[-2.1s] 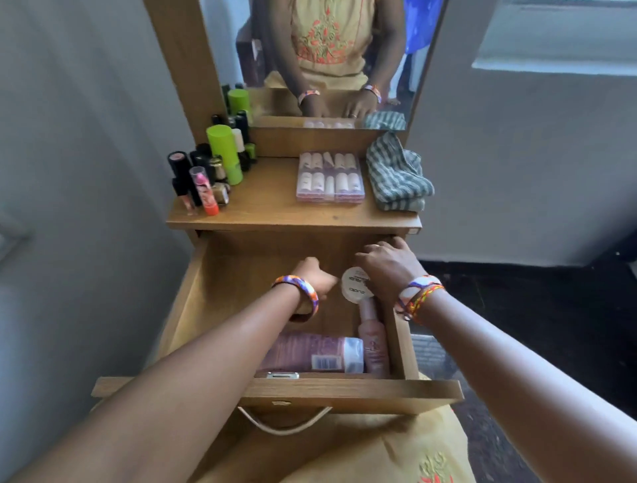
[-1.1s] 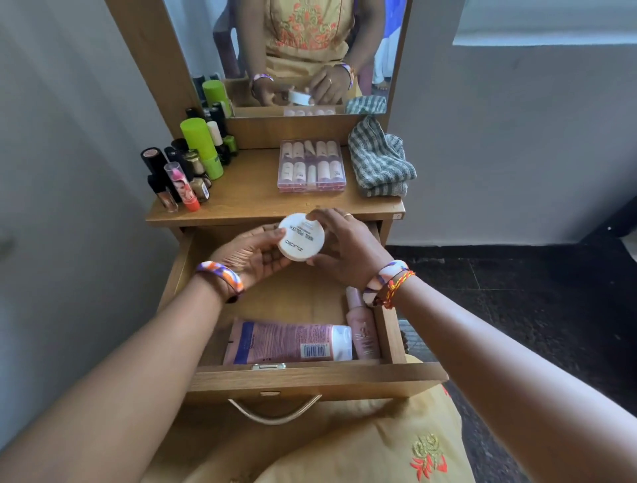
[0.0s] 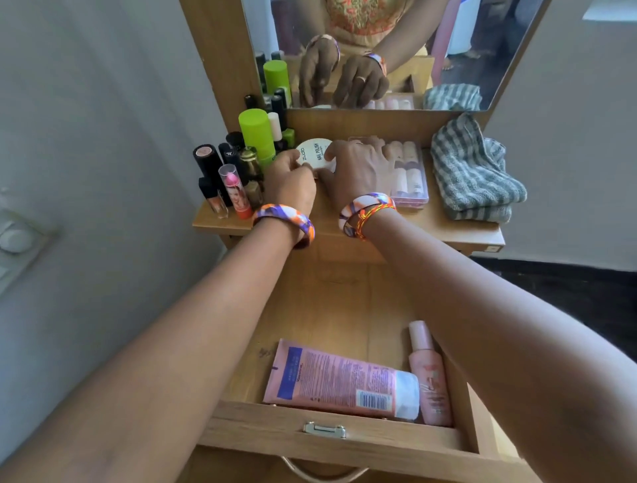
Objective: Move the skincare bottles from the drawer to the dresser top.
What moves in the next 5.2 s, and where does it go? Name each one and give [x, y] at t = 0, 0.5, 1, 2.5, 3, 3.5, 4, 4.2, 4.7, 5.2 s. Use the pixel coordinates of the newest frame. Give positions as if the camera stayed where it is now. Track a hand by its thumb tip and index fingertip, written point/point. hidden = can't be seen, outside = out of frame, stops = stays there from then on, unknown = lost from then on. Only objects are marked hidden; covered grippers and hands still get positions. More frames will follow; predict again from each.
small pink bottle: [428, 375] [428, 375] [428, 375] [308, 195] [291, 182] stops
pink tube with white cap: [340, 382] [340, 382] [340, 382] [340, 382] [340, 382] [340, 382] [340, 382] [349, 321] [384, 162] [368, 147]
left hand: [306, 168]/[301, 153] [319, 178]/[318, 156] [364, 292]/[384, 299] [314, 207]/[308, 213] [287, 203]/[286, 192] [330, 296]/[336, 286] [334, 355]/[335, 314] [350, 351]/[360, 285] [390, 182]/[402, 138] [378, 160]/[393, 116]
right hand: [323, 160]/[332, 150] [339, 168]/[330, 152] [381, 287]/[379, 281] [316, 207]/[329, 208] [298, 201]/[303, 202] [342, 295]/[346, 301] [353, 379]/[354, 355] [366, 325]/[367, 314] [400, 189]/[403, 147] [391, 167]/[406, 130]

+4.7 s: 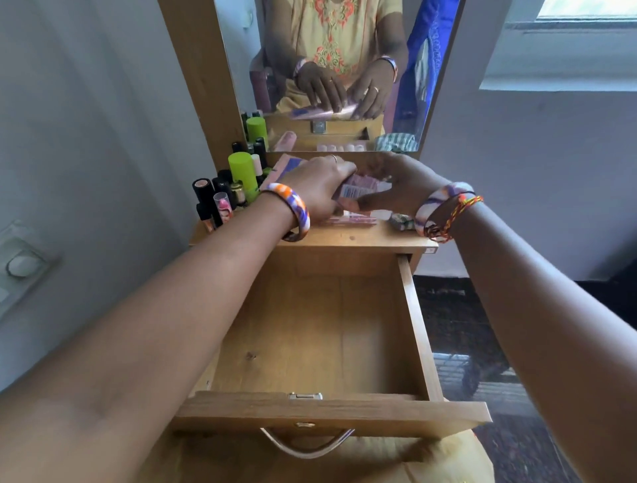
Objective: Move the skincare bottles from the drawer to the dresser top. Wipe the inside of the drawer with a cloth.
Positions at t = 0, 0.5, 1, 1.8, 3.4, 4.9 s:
pink tube with white cap: [340, 186] [330, 177] [332, 182] [333, 188] stops
green and white checked cloth: [403, 219] [403, 219] [403, 219] [450, 207] [311, 346] [290, 321]
left hand: [346, 200]/[352, 169] [338, 188]/[347, 156] [339, 194]/[344, 161] [377, 247]/[390, 223] [297, 318]/[287, 313] [227, 317]/[212, 317]
right hand: [353, 205]/[353, 176] [348, 192]/[357, 165] [354, 198]/[360, 161] [443, 217]/[438, 201] [345, 305]/[354, 281] [268, 333]/[272, 326]

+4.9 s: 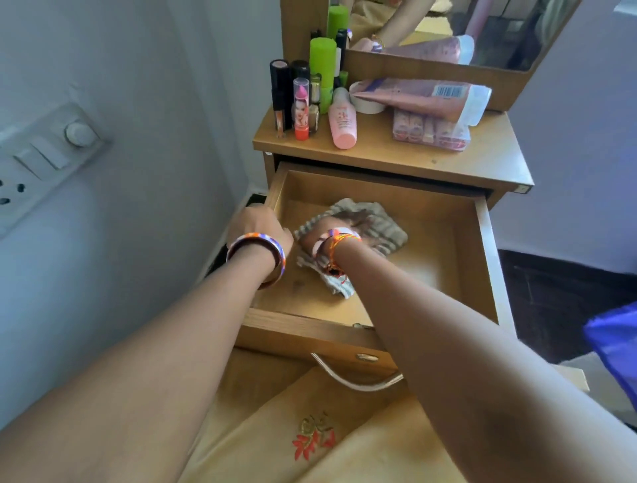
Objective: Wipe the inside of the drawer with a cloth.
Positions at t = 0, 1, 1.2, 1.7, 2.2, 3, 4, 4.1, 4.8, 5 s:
green and white checked cloth: [353, 237] [314, 244] [303, 280] [321, 239] [329, 232] [308, 267] [321, 225] [323, 224] [307, 267] [325, 250]
left hand: [282, 227]/[265, 225] [287, 208]/[262, 218] [285, 201]/[262, 217] [278, 198]/[261, 216] stops
right hand: [317, 253]/[319, 250] [298, 275]/[283, 237] [322, 305]/[267, 299] [313, 283]/[291, 229] [315, 256]/[304, 216] [295, 301]/[286, 268] [293, 251]/[300, 205] [297, 250]/[297, 202] [316, 299]/[278, 272] [321, 277]/[296, 240]

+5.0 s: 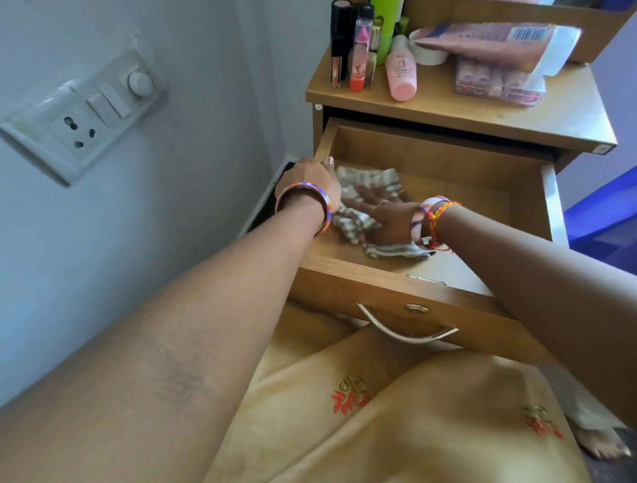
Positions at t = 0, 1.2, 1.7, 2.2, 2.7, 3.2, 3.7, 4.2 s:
green and white checked cloth: [371, 209] [382, 223] [370, 204] [360, 189] [344, 234] [373, 192] [469, 219] [486, 286]
right hand: [365, 237]/[342, 199] [400, 260]/[386, 221] unknown

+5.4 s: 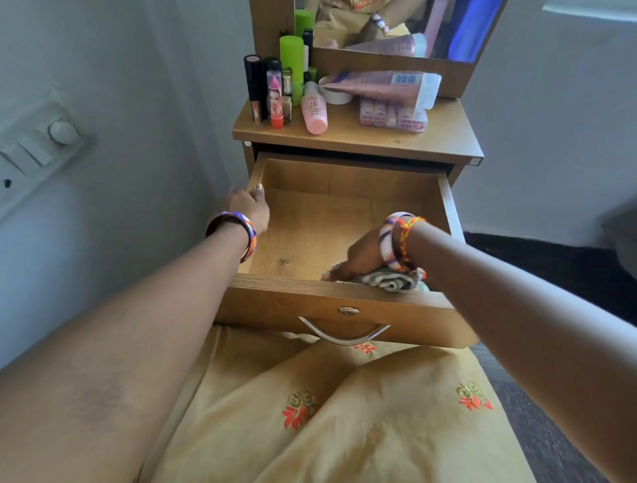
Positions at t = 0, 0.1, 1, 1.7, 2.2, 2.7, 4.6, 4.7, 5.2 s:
green and white checked cloth: [388, 280] [354, 276] [392, 270] [405, 244] [403, 213] [415, 254] [313, 179] [321, 184] [375, 199]
right hand: [320, 278]/[361, 289] [290, 271]/[327, 285] [348, 246]/[371, 276] [429, 282]/[422, 267] [417, 193]/[424, 188] [416, 247]/[428, 244] [306, 214]/[302, 166] [321, 232]/[317, 199] [355, 220]/[362, 217]

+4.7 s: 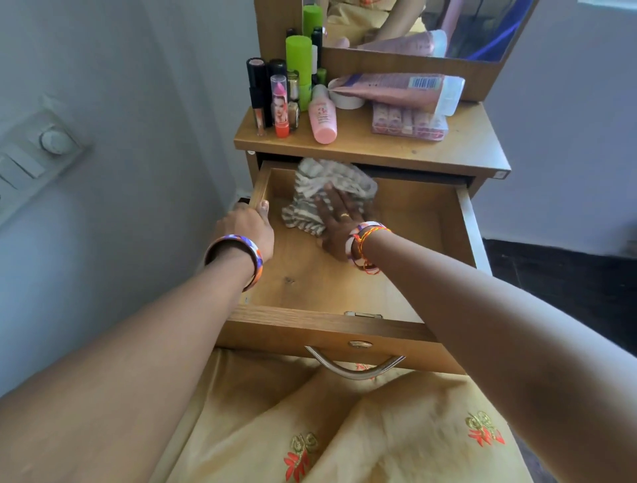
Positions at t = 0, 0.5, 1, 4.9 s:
green and white checked cloth: [328, 194] [387, 212] [288, 224] hidden
left hand: [262, 197]/[245, 216] [252, 192]/[246, 218] [245, 200]/[245, 216] unknown
right hand: [328, 246]/[325, 210] [365, 235]/[372, 231] [289, 240]/[282, 226] unknown

